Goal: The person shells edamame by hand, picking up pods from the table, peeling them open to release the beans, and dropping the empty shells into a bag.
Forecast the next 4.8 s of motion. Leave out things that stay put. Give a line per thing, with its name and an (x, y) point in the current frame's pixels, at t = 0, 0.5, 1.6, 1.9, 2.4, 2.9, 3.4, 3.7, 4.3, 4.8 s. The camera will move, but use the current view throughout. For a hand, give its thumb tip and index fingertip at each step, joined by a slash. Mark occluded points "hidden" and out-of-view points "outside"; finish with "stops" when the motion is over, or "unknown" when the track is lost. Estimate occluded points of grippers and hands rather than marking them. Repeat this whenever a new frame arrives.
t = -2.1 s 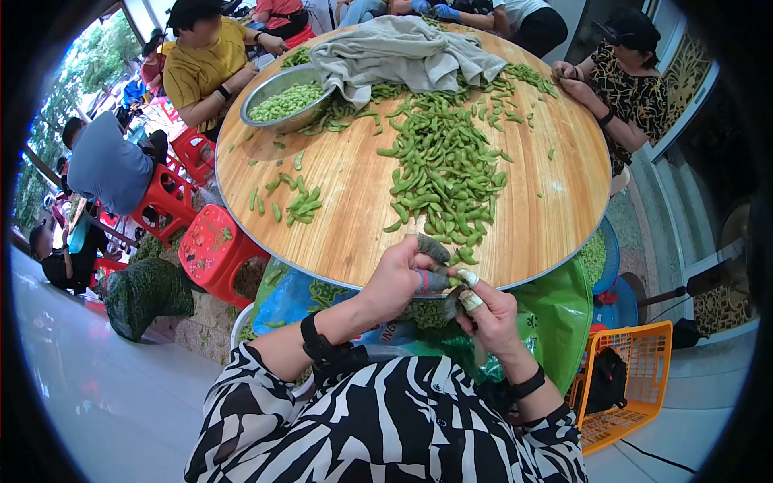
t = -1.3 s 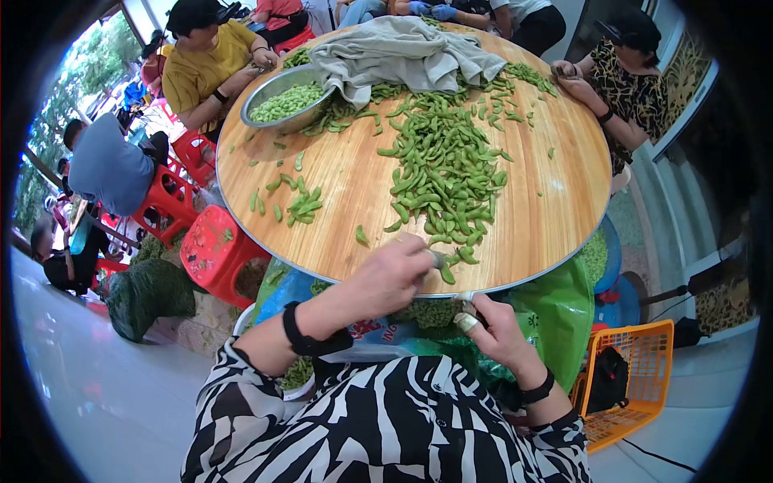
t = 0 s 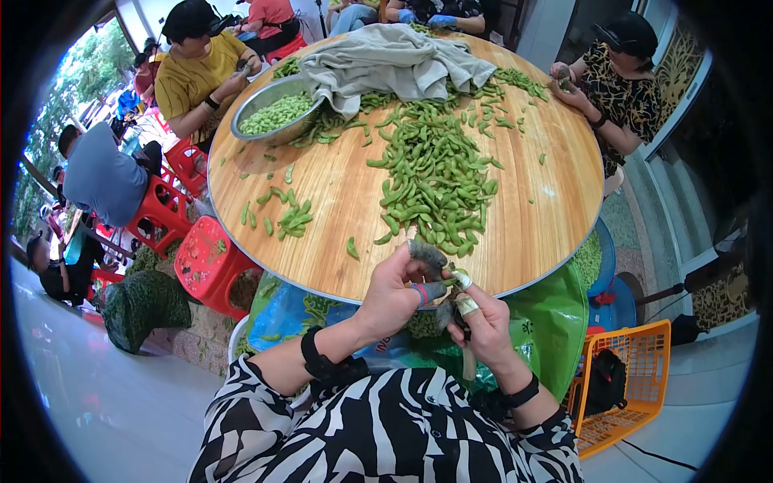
small knife with pale handle: (465, 332) (463, 333) (479, 304) (495, 310) (497, 312) (497, 312) (469, 329) (466, 331) (470, 318) (479, 327)
green edamame pod: (448, 281) (445, 297) hidden hidden hidden hidden hidden hidden hidden hidden
green edamame pod: hidden hidden (402, 254) (402, 254) (402, 254) (427, 264) (453, 274) (452, 277) (446, 299) (447, 296)
left hand: (442, 291)/(440, 261) (435, 290)/(440, 268) (368, 285)/(379, 273) (365, 249)/(371, 238) (388, 311)/(405, 297) (416, 258)/(433, 246) (441, 276)/(446, 255) (442, 277)/(445, 255) (445, 285)/(445, 272) (444, 305)/(453, 286)
right hand: (462, 299)/(445, 275) (457, 315)/(445, 288) (467, 306)/(467, 288) (494, 279)/(485, 269) (494, 281)/(485, 270) (499, 283)/(486, 266) (474, 289)/(453, 266) (468, 293)/(449, 268) (455, 313)/(454, 288) (465, 303)/(456, 294)

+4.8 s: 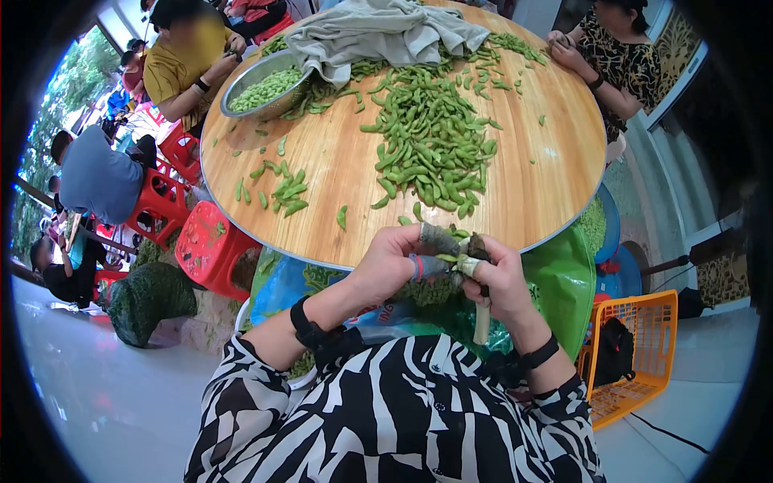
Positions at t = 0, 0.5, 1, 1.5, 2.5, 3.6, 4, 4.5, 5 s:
small knife with pale handle: (483, 290) (483, 296) (470, 305) (473, 303) (491, 290) (479, 286) (473, 289) (477, 289) (481, 275)
green edamame pod: (448, 257) (452, 241) (447, 258) (450, 257) (333, 195) stops
green edamame pod: hidden hidden hidden hidden hidden (454, 218) (458, 231) (460, 238) (458, 260)
left hand: (445, 267)/(454, 247) (428, 249)/(436, 232) (442, 253)/(439, 225) (441, 255)/(437, 225) (441, 241)/(456, 231) (439, 224)/(440, 216) (444, 234)/(453, 222) (450, 234)/(457, 228) (451, 254)/(451, 257)
right hand: (468, 264)/(457, 255) (475, 266)/(457, 242) (464, 270)/(446, 241) (462, 269)/(446, 245) (487, 260)/(474, 245) (478, 251)/(463, 223) (472, 253)/(458, 223) (472, 252)/(457, 228) (460, 272)/(460, 244)

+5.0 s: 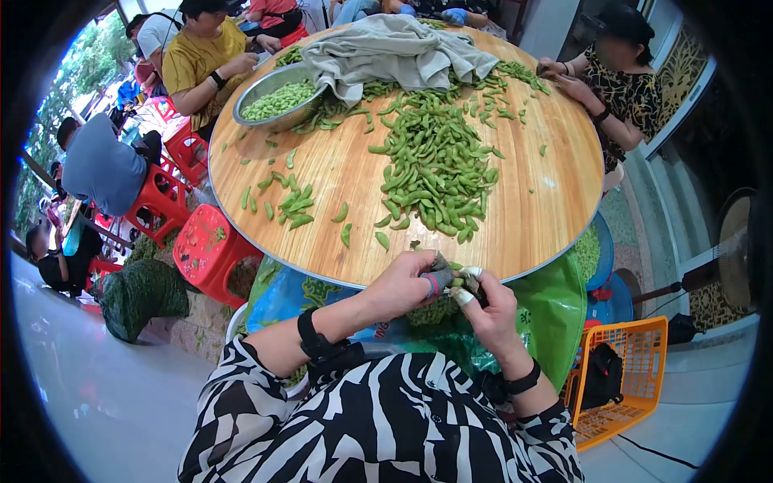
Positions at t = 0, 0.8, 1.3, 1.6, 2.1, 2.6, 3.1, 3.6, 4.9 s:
small knife with pale handle: (477, 298) (474, 326) (467, 328) (471, 329) (473, 328) (478, 316) (493, 311) (479, 315) (477, 321)
green edamame pod: (457, 283) (451, 279) (454, 278) (454, 279) (454, 292) (417, 255) (322, 209) stops
left hand: (450, 277)/(449, 280) (444, 292)/(452, 272) (446, 285)/(442, 261) (445, 284)/(441, 263) (441, 283)/(444, 263) (404, 258)/(412, 250) (446, 277)/(452, 267) (441, 276)/(444, 258) (446, 269)/(450, 257)
right hand: (458, 295)/(459, 268) (474, 294)/(456, 274) (466, 295)/(448, 271) (464, 295)/(449, 271) (461, 310)/(451, 281) (467, 316)/(464, 292) (489, 287)/(482, 268) (481, 287)/(466, 264) (478, 275)/(455, 256)

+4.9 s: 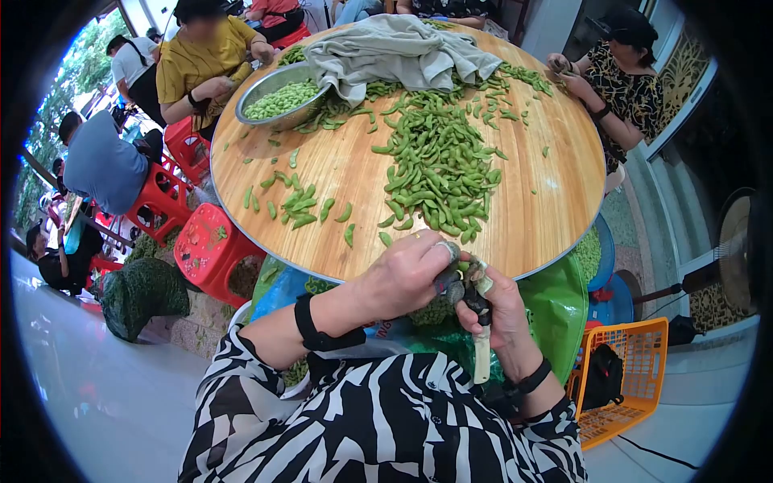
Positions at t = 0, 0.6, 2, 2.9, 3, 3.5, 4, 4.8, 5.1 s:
small knife with pale handle: (481, 321) (492, 294) (469, 329) (460, 319) (460, 319) (465, 317) (475, 319) (479, 311) (479, 310)
green edamame pod: (349, 234) (349, 234) (349, 234) (338, 256) (338, 256) hidden hidden hidden hidden
green edamame pod: (463, 266) (466, 243) hidden hidden hidden hidden hidden hidden hidden
green edamame pod: (386, 239) (386, 239) (386, 239) (350, 240) (351, 239) hidden hidden hidden hidden
left hand: (450, 270)/(454, 257) (458, 244)/(462, 242) (426, 281)/(437, 273) (336, 235)/(337, 220) (335, 234)/(336, 220) (325, 231)/(336, 212) (387, 211)/(396, 202) (453, 240)/(457, 227) (448, 240)/(453, 225)
right hand: (481, 275)/(459, 257) (481, 261)/(465, 238) (466, 338)/(464, 325) (448, 328)/(453, 317) (447, 326)/(452, 315) (450, 324)/(452, 313) (468, 303)/(452, 288) (483, 266)/(465, 234) (481, 264)/(467, 236)

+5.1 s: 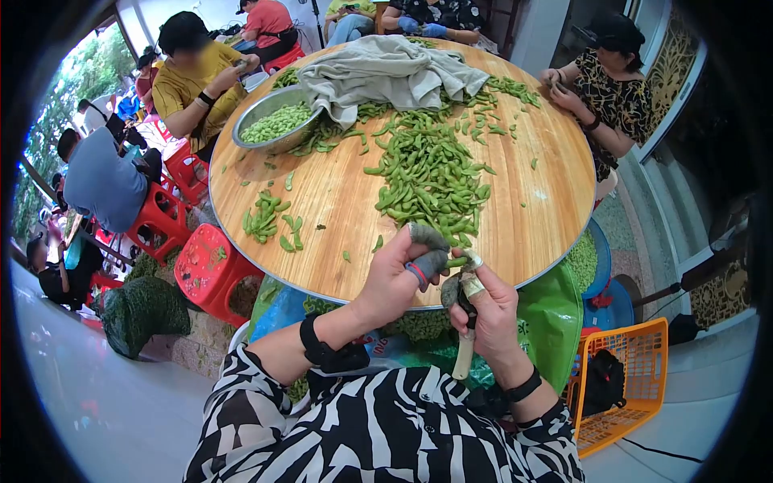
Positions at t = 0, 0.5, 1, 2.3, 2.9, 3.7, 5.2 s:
small knife with pale handle: (469, 322) (472, 330) (470, 329) (462, 315) (457, 316) (461, 329) (479, 307)
green edamame pod: (457, 262) (448, 273) (452, 272) (441, 314) (391, 275) (331, 226) (331, 226)
green edamame pod: hidden (394, 244) (394, 244) (394, 244) (394, 244) (445, 278) (455, 292)
left hand: (436, 257)/(440, 242) (433, 283)/(449, 263) (439, 283)/(446, 270) (424, 328)/(432, 332) (362, 240)/(364, 230) (436, 287)/(436, 268) (444, 282)/(443, 263)
right hand: (468, 279)/(455, 252) (467, 285)/(447, 262) (462, 287)/(446, 266) (451, 323)/(448, 314) (446, 324)/(436, 309) (459, 294)/(441, 270) (465, 300)/(466, 281)

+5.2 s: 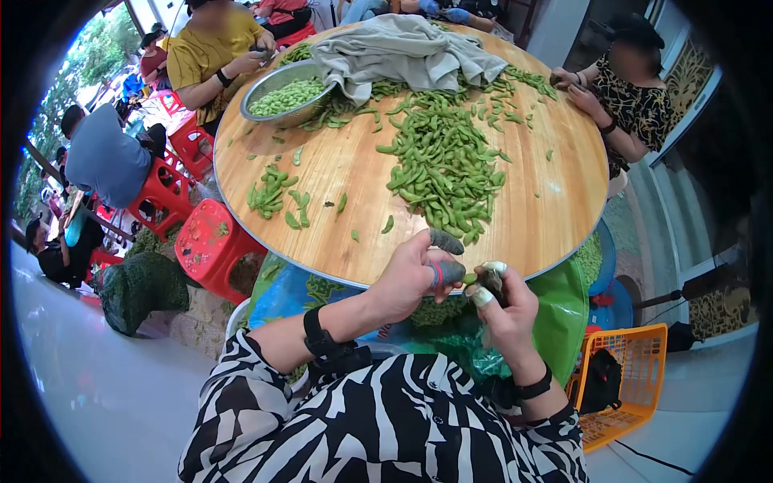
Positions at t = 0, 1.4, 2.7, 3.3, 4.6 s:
small knife with pale handle: (492, 296) (473, 325) (475, 319) (478, 324) (477, 315)
left hand: (458, 268)/(457, 248) (450, 276)/(446, 248) (450, 288)/(458, 254) (368, 226)/(374, 215) (397, 217)/(398, 206)
right hand: (478, 288)/(479, 268) (468, 292)/(456, 264) (467, 288)/(463, 289) (462, 312)/(461, 312) (474, 284)/(451, 274)

